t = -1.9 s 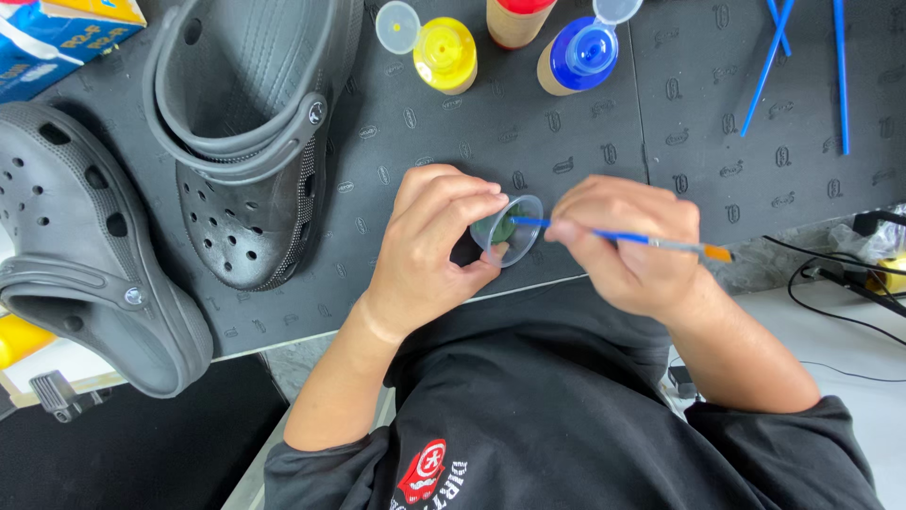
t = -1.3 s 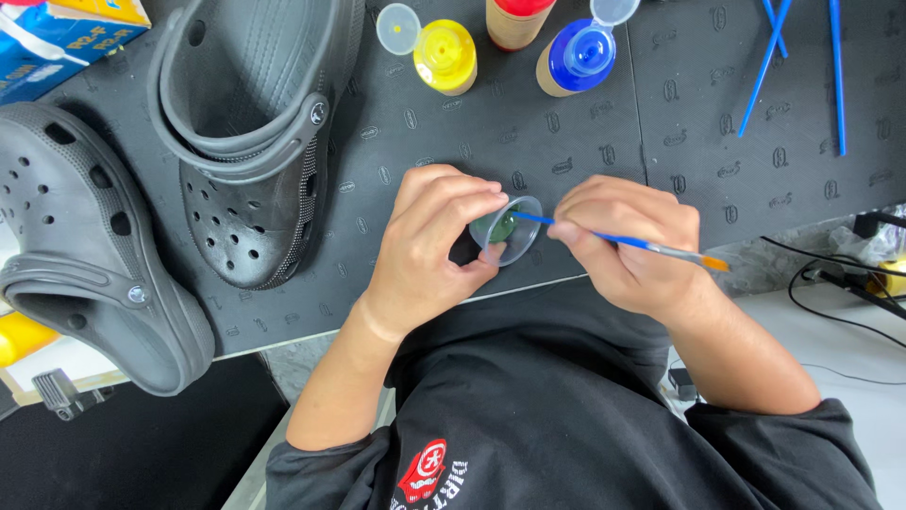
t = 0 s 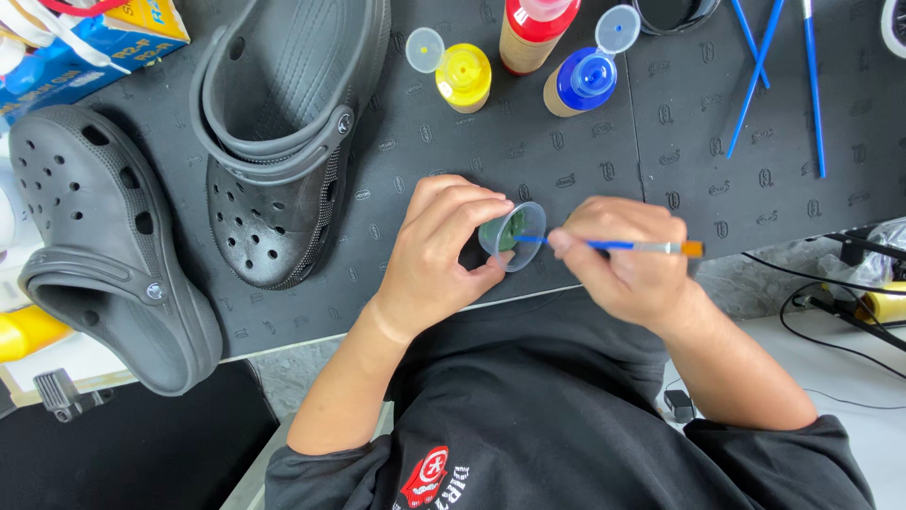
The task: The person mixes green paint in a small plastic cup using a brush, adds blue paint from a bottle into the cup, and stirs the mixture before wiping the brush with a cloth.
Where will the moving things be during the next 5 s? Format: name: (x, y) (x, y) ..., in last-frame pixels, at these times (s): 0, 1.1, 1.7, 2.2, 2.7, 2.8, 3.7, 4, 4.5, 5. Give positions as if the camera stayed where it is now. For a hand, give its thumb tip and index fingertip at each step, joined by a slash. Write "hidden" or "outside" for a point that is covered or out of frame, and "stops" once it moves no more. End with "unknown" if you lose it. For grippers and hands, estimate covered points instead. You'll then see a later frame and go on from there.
small clear plastic cup of green paint: (514, 235) (517, 240) (516, 243) (522, 234) (517, 225) (516, 222) (516, 214) stops
left hand: (502, 252)/(507, 209) (504, 263)/(506, 220) (502, 263)/(512, 215) (502, 250)/(521, 202) (501, 242)/(518, 195) (504, 239)/(517, 193) (511, 239)/(508, 187) stops
right hand: (554, 230)/(566, 239) (560, 227)/(564, 235) (549, 252)/(558, 249) (552, 245)/(563, 248) (551, 228)/(559, 232) (545, 242)/(553, 243) (554, 227)/(560, 232) (558, 228)/(557, 234) (560, 216)/(558, 223) (559, 225)/(561, 231)

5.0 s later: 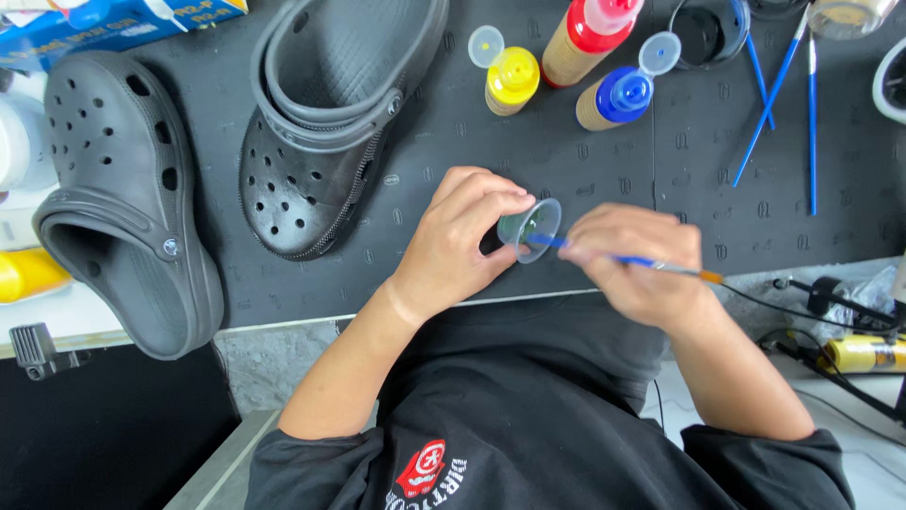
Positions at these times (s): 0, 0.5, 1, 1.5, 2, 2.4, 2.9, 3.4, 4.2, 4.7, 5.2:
small clear plastic cup of green paint: (531, 229) (532, 230) (535, 233) (557, 298) (556, 310) (554, 308) (544, 294) (521, 248) stops
blue paintbrush with orange bristles: (624, 259) (622, 261) (655, 249) (770, 302) (738, 302) (700, 378) (670, 335) (619, 239) (594, 248) (593, 265) (599, 263)
left hand: (523, 249)/(528, 202) (526, 253)/(529, 204) (532, 256)/(531, 204) (574, 304)/(541, 260) (575, 319)/(539, 275) (566, 308)/(541, 278) (556, 296)/(533, 265) (529, 260)/(523, 212) (525, 265)/(507, 221) stops
right hand: (577, 244)/(580, 249) (573, 247)/(578, 249) (602, 235)/(607, 241) (704, 300)/(685, 289) (702, 300)/(673, 295) (605, 329)/(629, 318) (596, 300)/(609, 304) (562, 236)/(575, 234) (554, 237)/(556, 242) (554, 264)/(549, 264) (560, 245)/(562, 249)

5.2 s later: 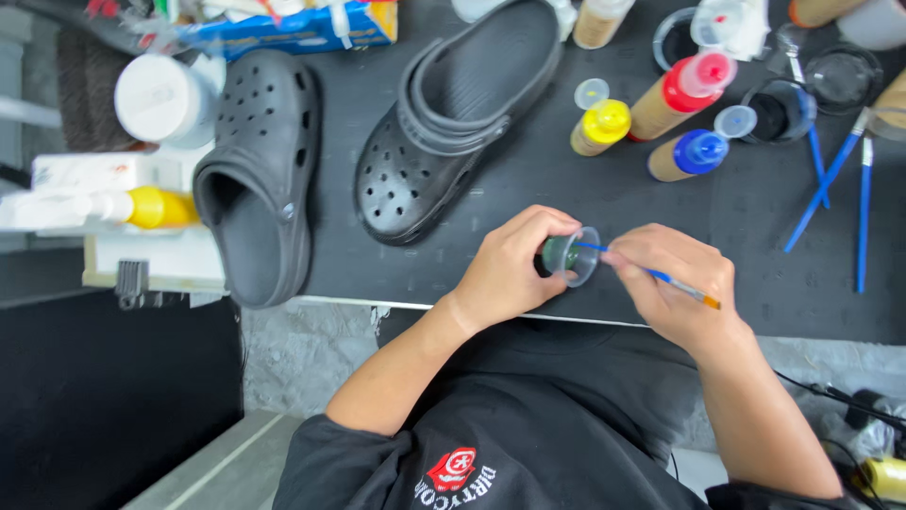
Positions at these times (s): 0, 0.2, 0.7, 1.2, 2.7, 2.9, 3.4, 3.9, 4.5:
right hand: (613, 253)/(614, 256) (612, 257)/(611, 254) (602, 257)/(615, 247) (609, 269)/(616, 256) (600, 279)/(609, 267) (605, 275)/(609, 265) (599, 268)/(614, 265) (604, 257)/(617, 255) (593, 269)/(608, 269)

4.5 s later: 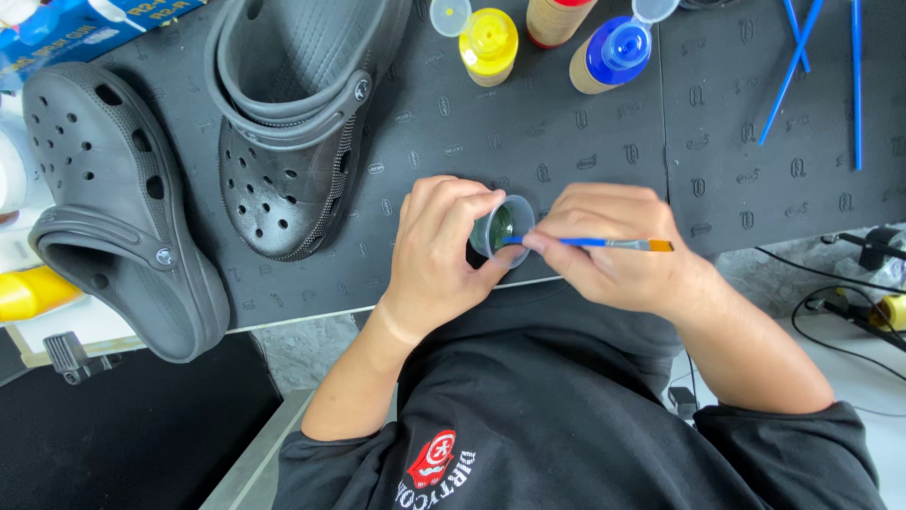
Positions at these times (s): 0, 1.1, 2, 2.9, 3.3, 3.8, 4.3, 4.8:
blue paintbrush with orange bristles: (587, 242) (589, 244) (588, 253) (651, 197) (640, 198) (658, 206) (652, 205) (657, 211)
blue paint bottle with flip cap: (610, 57) (610, 57) (610, 57) (610, 57) (610, 57) (610, 57) (627, 59) (660, 25)
left hand: (517, 249)/(501, 196) (502, 252)/(502, 192) (496, 252)/(501, 186) (520, 258)/(489, 198) (533, 276)/(488, 162) (602, 130)/(587, 27) (595, 110)/(573, 80) (648, 79)/(604, 62)
right hand: (530, 238)/(546, 237) (541, 238)/(538, 233) (539, 245)/(538, 239) (592, 193)/(591, 202) (589, 197)/(587, 207) (602, 204)/(598, 215) (601, 201)/(597, 209) (599, 209)/(598, 217)

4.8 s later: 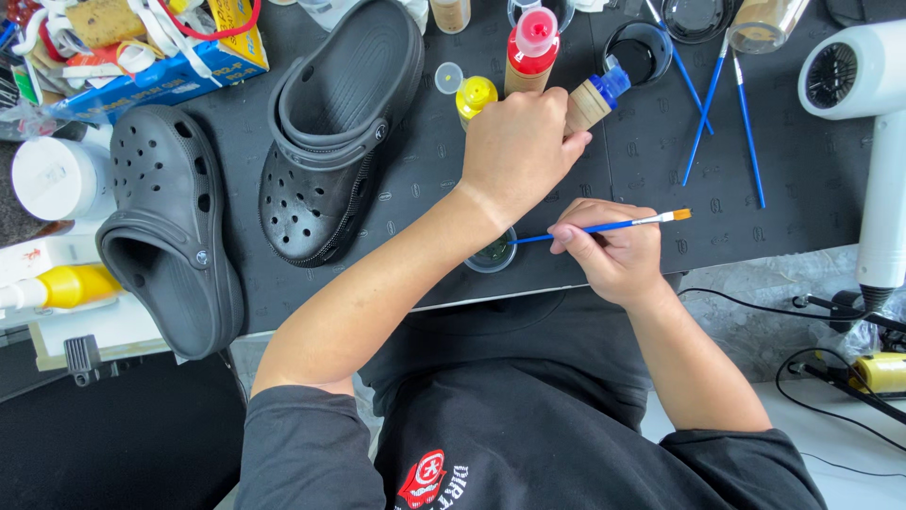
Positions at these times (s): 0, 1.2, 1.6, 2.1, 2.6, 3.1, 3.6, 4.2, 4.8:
blue paint bottle with flip cap: (592, 101) (440, 236) (447, 233) (447, 232) (446, 232) (447, 236) (445, 240) (437, 180) (550, 142)
left hand: (588, 136)/(555, 124) (433, 241)/(447, 224) (445, 239)/(457, 227) (439, 233)/(462, 221) (438, 233)/(465, 221) (429, 241)/(451, 224) (450, 245)/(431, 215) (458, 198)/(429, 161) (558, 169)/(557, 119)
right hand: (556, 226)/(557, 234) (558, 215)/(558, 226) (553, 220)/(555, 228) (551, 221)/(556, 229) (549, 224)/(554, 232) (546, 227)/(551, 233) (545, 225)/(550, 234) (548, 217)/(550, 225) (545, 241)/(549, 245)

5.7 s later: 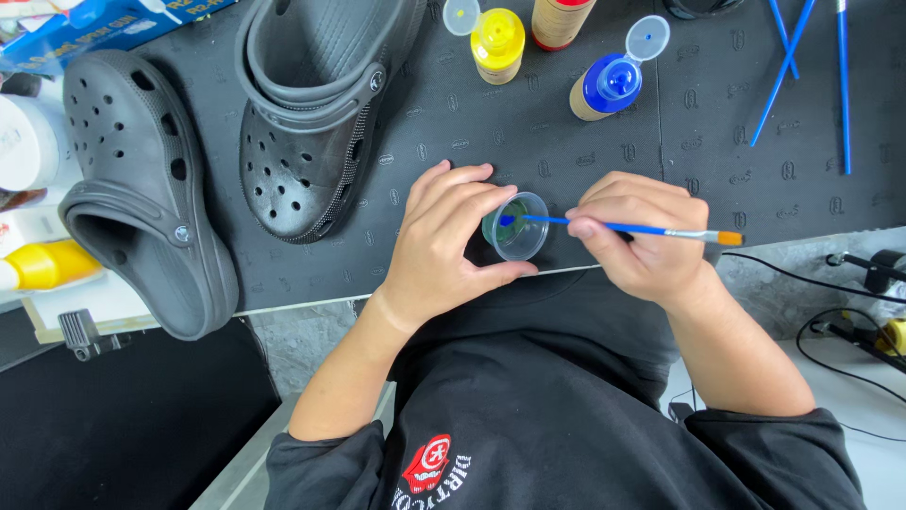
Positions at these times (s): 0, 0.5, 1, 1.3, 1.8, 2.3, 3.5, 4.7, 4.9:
blue paintbrush with orange bristles: (631, 228) (606, 242) (600, 243) (603, 233) (609, 241) (595, 248) (592, 241) (612, 237) (614, 246)
left hand: (532, 272)/(512, 191) (528, 271)/(508, 187) (526, 259)/(503, 188) (520, 258)/(507, 191) (513, 258)/(509, 193) (508, 255)/(513, 191) (503, 263)/(513, 199) stops
right hand: (569, 217)/(578, 218) (543, 222)/(562, 217) (543, 223)/(557, 216) (546, 215)/(562, 214) (547, 217)/(560, 215) (540, 233)/(552, 228) (543, 229)/(556, 226) (550, 240)/(575, 216) (569, 240)/(577, 235)

